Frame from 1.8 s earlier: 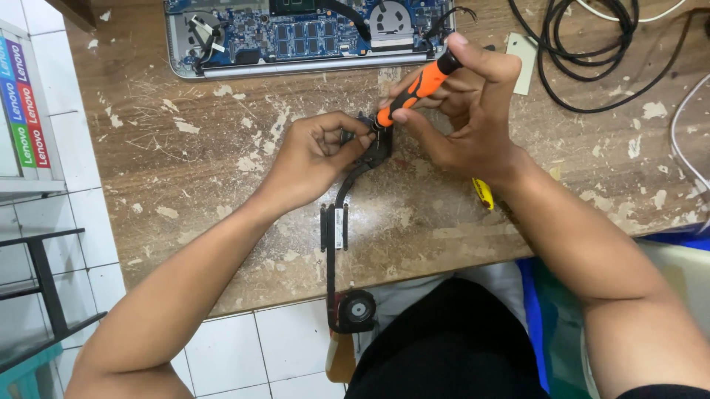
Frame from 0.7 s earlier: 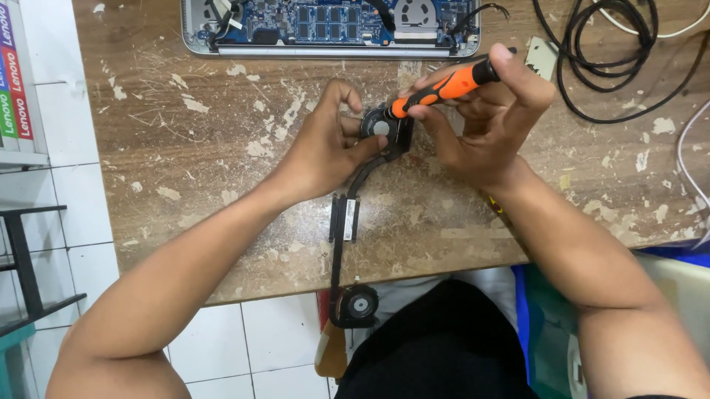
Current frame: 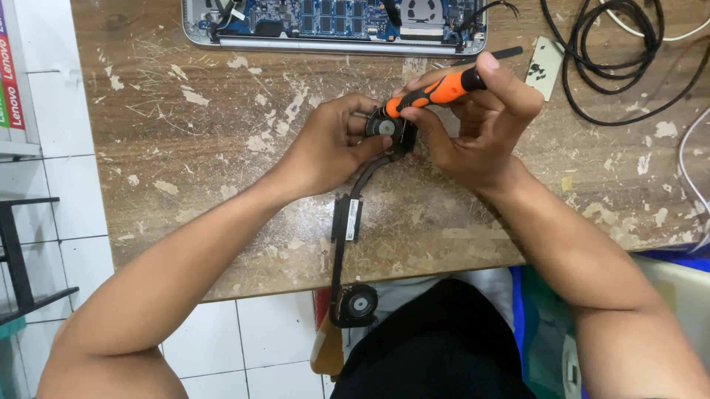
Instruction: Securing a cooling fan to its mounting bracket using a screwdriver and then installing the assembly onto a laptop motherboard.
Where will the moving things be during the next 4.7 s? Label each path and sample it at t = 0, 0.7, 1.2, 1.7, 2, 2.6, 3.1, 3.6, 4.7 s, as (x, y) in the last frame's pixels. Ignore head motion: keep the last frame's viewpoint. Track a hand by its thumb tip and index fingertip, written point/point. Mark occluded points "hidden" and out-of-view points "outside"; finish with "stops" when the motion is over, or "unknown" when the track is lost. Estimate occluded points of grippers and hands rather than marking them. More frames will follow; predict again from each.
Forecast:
orange and black screwdriver: (435, 93) (419, 99) (404, 123) (399, 114) (401, 113) (401, 105) (395, 108) (394, 106) (388, 98)
left hand: (389, 143)/(389, 120) (390, 141)/(399, 124) (392, 140)/(400, 123) (390, 140)/(398, 127) (390, 142)/(398, 128) (390, 140)/(399, 129) (389, 139)/(396, 133) stops
right hand: (411, 111)/(483, 75) (404, 115)/(461, 86) (390, 126)/(418, 109) (391, 123)/(412, 101) (388, 123)/(400, 98) (376, 120)/(426, 86) (377, 124)/(411, 86) (382, 121)/(412, 98) (376, 120)/(403, 82)

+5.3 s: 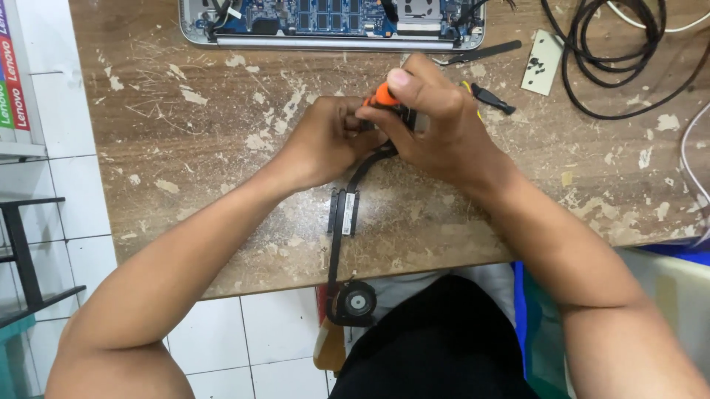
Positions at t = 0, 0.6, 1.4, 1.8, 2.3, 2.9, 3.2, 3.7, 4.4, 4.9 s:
orange and black screwdriver: (384, 95) (443, 44) (445, 43) (454, 50) (451, 61) (461, 58) (454, 64) (454, 64) (459, 63) (460, 70)
left hand: (384, 137)/(387, 139) (386, 141)/(384, 114) (380, 134)/(364, 127) (381, 131)/(389, 123) (380, 125)/(387, 120) (382, 128)/(388, 127) stops
right hand: (367, 110)/(396, 82) (417, 51)/outside (425, 44)/outside (443, 52)/(494, 9) (435, 61)/(478, 10) (443, 63)/outside (437, 66)/(485, 13) (433, 69)/(479, 17) (436, 72)/(482, 20) (433, 83)/(482, 37)

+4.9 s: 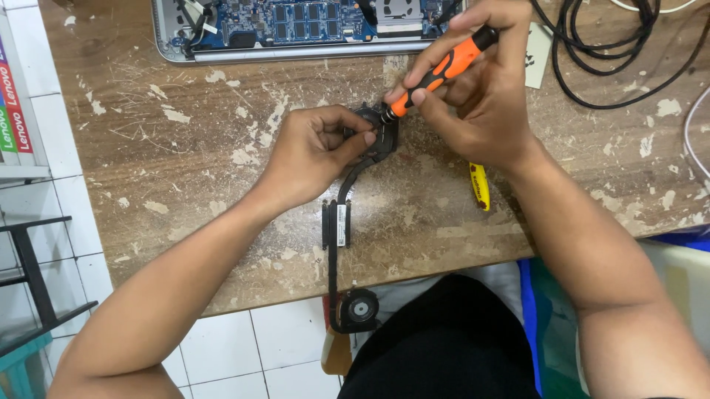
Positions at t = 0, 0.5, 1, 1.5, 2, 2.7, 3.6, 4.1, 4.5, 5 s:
orange and black screwdriver: (438, 74) (430, 80) (433, 76) (419, 101) (394, 123) (381, 129) (361, 145) (356, 144) stops
left hand: (372, 142)/(374, 138) (373, 141)/(373, 137) (372, 140)/(375, 134) (344, 131)/(376, 130) stops
right hand: (413, 89)/(458, 40) (400, 96)/(444, 32) (403, 96)/(472, 10) (390, 122)/(456, 57) (373, 148)/(424, 107) (370, 157)/(400, 110) (374, 150)/(360, 136) (363, 151)/(355, 142) (363, 152)/(359, 136) (346, 159)/(336, 144)

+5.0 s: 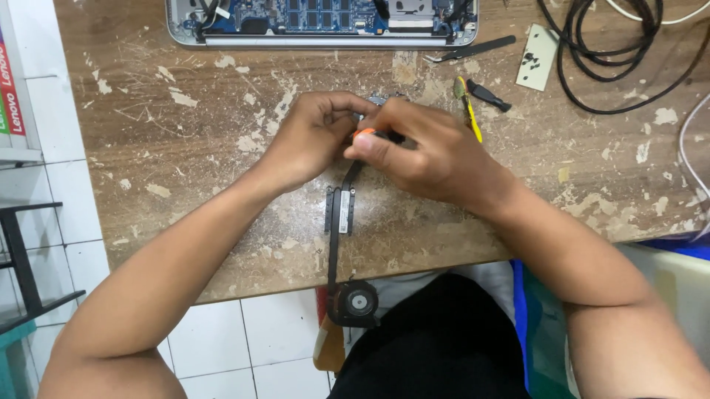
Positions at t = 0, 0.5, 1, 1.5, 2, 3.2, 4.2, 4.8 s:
orange and black screwdriver: (365, 134) (429, 91) (419, 73) (409, 75) (438, 53) (452, 58) (443, 63) (442, 68)
left hand: (352, 121)/(383, 120) (357, 125)/(383, 124) (365, 152)/(391, 138) (368, 151)/(391, 149) (367, 151)/(391, 147) (369, 113)/(380, 124) (371, 116)/(377, 124) (374, 119)/(383, 126)
right hand: (354, 151)/(347, 134) (406, 108)/(482, 71) (394, 83)/(434, 62) (390, 85)/(422, 66) (436, 43)/(469, 23) (445, 46)/(482, 15) (431, 55)/(472, 27) (425, 67)/(470, 43)

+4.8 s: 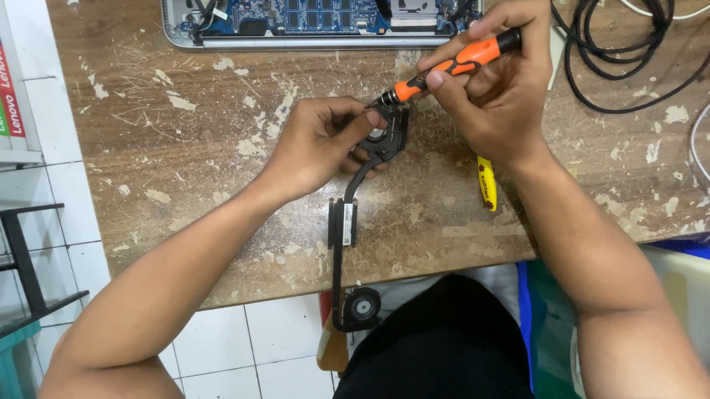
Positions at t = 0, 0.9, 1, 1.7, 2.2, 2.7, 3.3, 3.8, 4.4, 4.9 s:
orange and black screwdriver: (447, 69) (461, 73) (461, 75) (458, 68) (460, 66) (460, 69) stops
right hand: (429, 67)/(476, 42) (449, 68)/(494, 43) (447, 72)/(493, 50) (441, 61)/(484, 32) (442, 61)/(488, 24) (441, 64)/(484, 23) (445, 63)/(485, 33) (445, 64)/(487, 36) (447, 67)/(489, 41) (445, 71)/(490, 46)

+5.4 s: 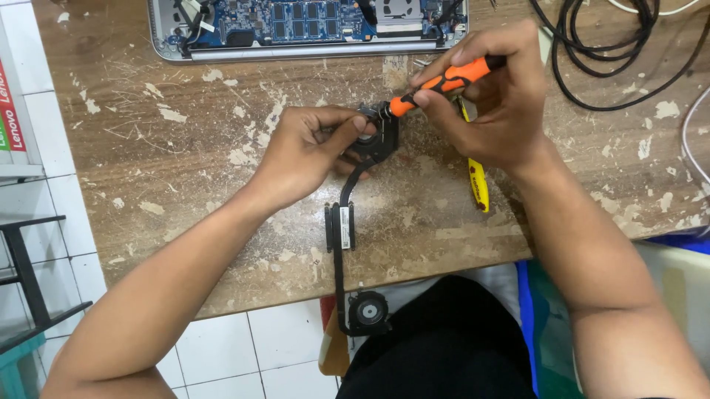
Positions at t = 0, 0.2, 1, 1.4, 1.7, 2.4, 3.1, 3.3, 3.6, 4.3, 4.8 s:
orange and black screwdriver: (442, 84) (443, 81) (456, 71) (455, 72) (451, 75) (440, 82) (420, 101) (417, 104) (426, 92) (413, 78) (417, 69)
black dual-fan heatsink assembly: (339, 222) (339, 221) (340, 220) (341, 220) (341, 219) (340, 220) (342, 220) (342, 221) (343, 220) (320, 207) (313, 197)
left hand: (363, 126)/(377, 129) (363, 123)/(377, 126) (364, 122)/(379, 121) (364, 123)/(379, 120) (364, 123)/(380, 121) (365, 123)/(381, 121) (365, 123)/(381, 121) (366, 123)/(380, 120) (364, 123)/(379, 120) (353, 98)/(371, 100) (346, 88)/(360, 108)
right hand: (417, 92)/(463, 60) (416, 91)/(463, 54) (431, 89)/(512, 25) (429, 92)/(517, 32) (426, 95)/(511, 33) (416, 105)/(489, 53) (403, 116)/(448, 78) (397, 117)/(441, 82) (407, 108)/(453, 66) (395, 99)/(443, 48) (407, 88)/(452, 39)

